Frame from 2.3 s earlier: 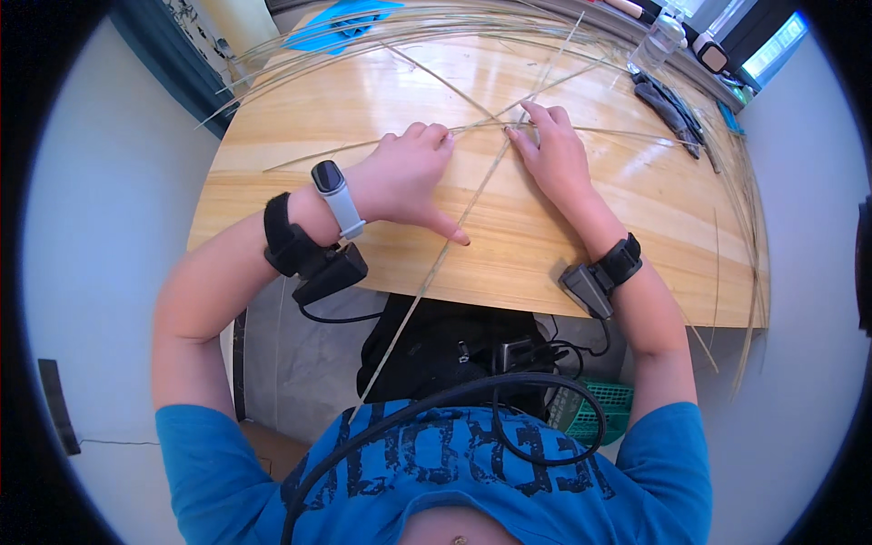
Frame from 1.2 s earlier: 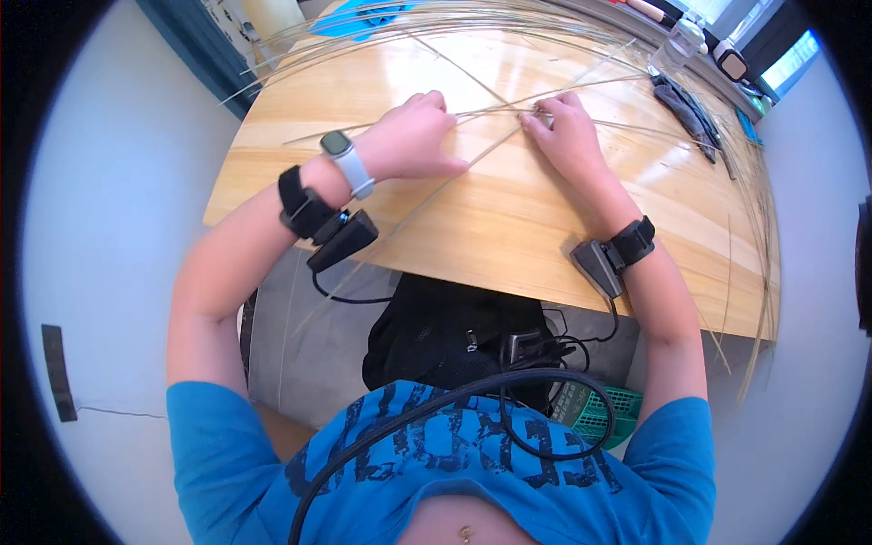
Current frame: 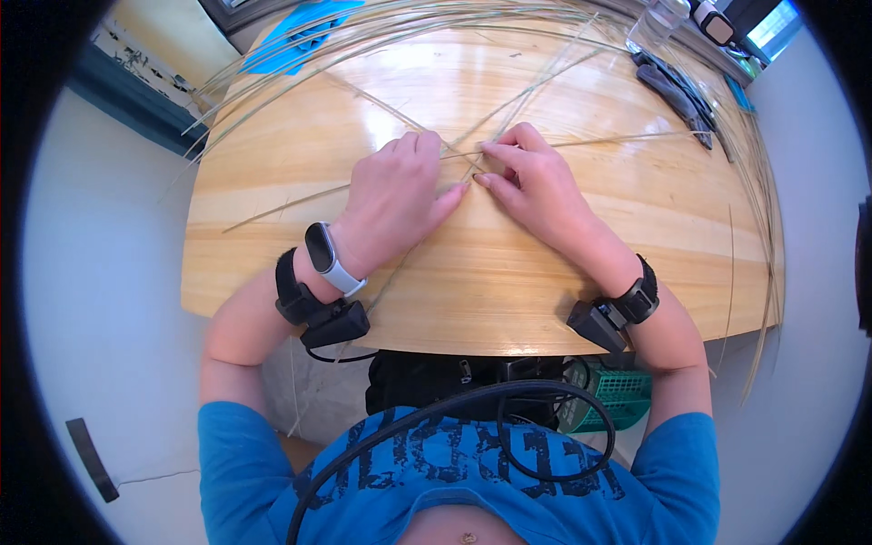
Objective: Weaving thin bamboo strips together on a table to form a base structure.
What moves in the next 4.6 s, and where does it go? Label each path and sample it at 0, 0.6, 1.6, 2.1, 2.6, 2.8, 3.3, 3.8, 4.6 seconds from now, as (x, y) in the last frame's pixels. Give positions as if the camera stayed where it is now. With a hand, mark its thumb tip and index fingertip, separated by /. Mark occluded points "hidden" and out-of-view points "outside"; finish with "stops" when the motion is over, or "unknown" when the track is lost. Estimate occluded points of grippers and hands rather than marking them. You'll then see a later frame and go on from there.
thin bamboo strip: (485, 172) (492, 177) (465, 193) (473, 196) (475, 197) (476, 198) (477, 204) stops
thin bamboo strip: (461, 155) (467, 157) (467, 181) (463, 182) (463, 181) (464, 184) (467, 188) stops
thin bamboo strip: (461, 183) (464, 180) (466, 195) (465, 193) (467, 194) (468, 196) (471, 202) stops
thin bamboo strip: (437, 157) (442, 156) (445, 170) (447, 167) (452, 162) (455, 165) (457, 168) stops
left hand: (461, 185)/(430, 160) (462, 183)/(438, 157) (455, 204)/(430, 181) (458, 204)/(433, 180) (463, 203)/(439, 182) (464, 206)/(440, 185) (468, 210)/(447, 187) (469, 211)/(448, 189) (459, 216)/(443, 190)
right hand: (485, 178)/(486, 154) (502, 160)/(501, 145) (473, 192)/(496, 173) (484, 176)/(500, 160) (491, 168)/(512, 161) (489, 169)/(510, 159) (492, 177)/(514, 172) (488, 187)/(508, 184) (486, 203)/(498, 189)

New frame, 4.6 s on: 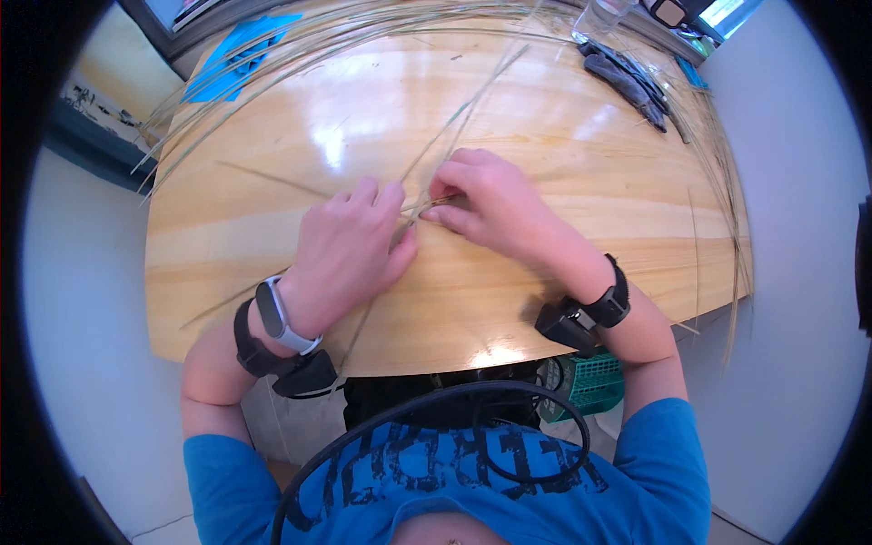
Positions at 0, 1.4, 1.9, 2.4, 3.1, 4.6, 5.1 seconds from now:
thin bamboo strip: (420, 219) (398, 231) (397, 232) (398, 226) (406, 230) (422, 237) (421, 237)
thin bamboo strip: (414, 206) (386, 222) (385, 223) (394, 216) (409, 211) (424, 203) (423, 203)
thin bamboo strip: (413, 221) (391, 241) (392, 241) (391, 238) (401, 228) (408, 219) (409, 219)
thin bamboo strip: (396, 189) (356, 225) (356, 225) (365, 215) (380, 200) stops
left hand: (406, 232)/(386, 207) (365, 228)/(353, 212) (350, 219)/(344, 214) (395, 243)/(371, 211) (397, 248)/(408, 212) (390, 245)/(412, 216) (392, 247)/(412, 219)
right hand: (432, 215)/(443, 200) (415, 237)/(422, 201) (414, 236)/(424, 198) (413, 229)/(427, 193) (425, 231)/(430, 198) (676, 149)/(676, 143) (705, 168)/(703, 164)

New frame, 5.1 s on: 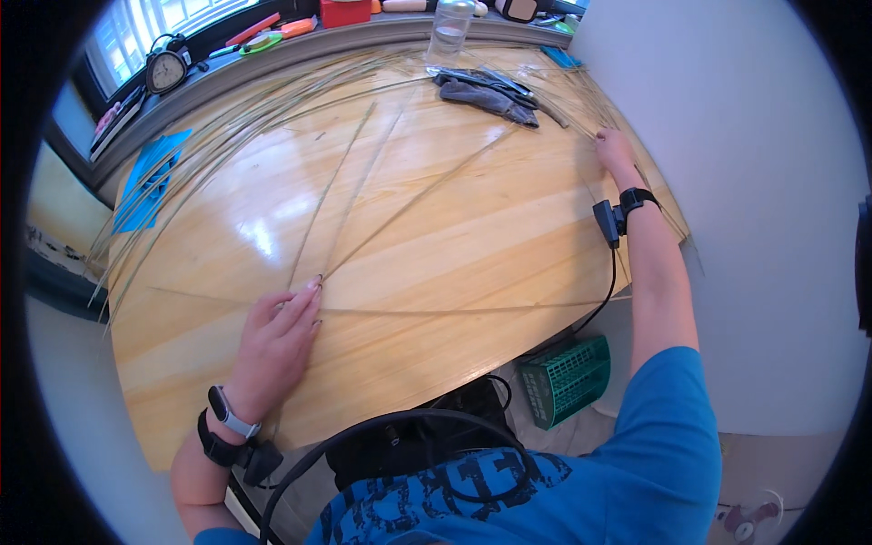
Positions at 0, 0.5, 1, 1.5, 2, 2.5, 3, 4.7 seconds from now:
thin bamboo strip: hidden (620, 123) (602, 123) (579, 146) (579, 161) (598, 165) (652, 128) (426, 221)
right hand: (597, 140)/(595, 137) (617, 122)/(618, 118) (602, 116)/(601, 124) (581, 145)/(591, 170) (583, 158)/(596, 181) (604, 162)/(616, 183) (659, 123)/(675, 147) (435, 219)/(458, 231)

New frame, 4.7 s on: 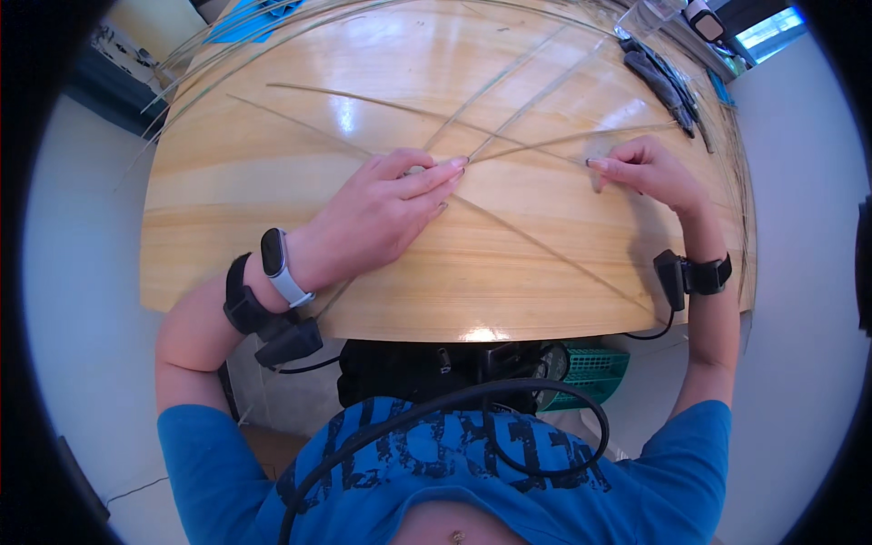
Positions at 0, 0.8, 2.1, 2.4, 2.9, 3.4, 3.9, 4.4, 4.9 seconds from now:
thin bamboo strip: (583, 163) (499, 172) (488, 180) (487, 183) stops
right hand: (594, 167)/(606, 190) (513, 175)/(553, 195) (502, 189)/(529, 202) (501, 195)/(527, 199) (545, 226)/(555, 213) (534, 216)/(516, 191) (540, 217)/(509, 193) (535, 225)/(510, 198) (565, 242)/(542, 221)

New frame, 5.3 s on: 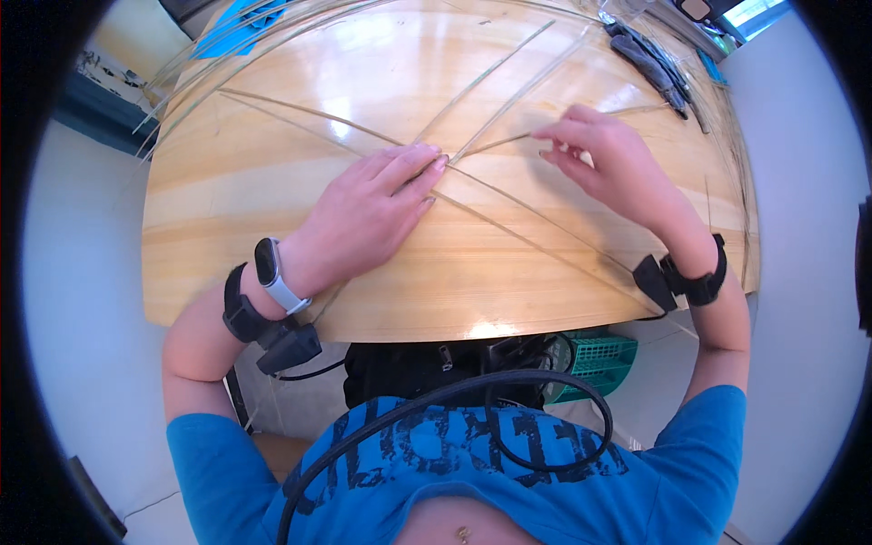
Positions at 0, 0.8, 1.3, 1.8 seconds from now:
right hand: (558, 157)/(539, 137) (522, 104)/(516, 96) (509, 100)/(512, 93) (539, 108)/(541, 100)

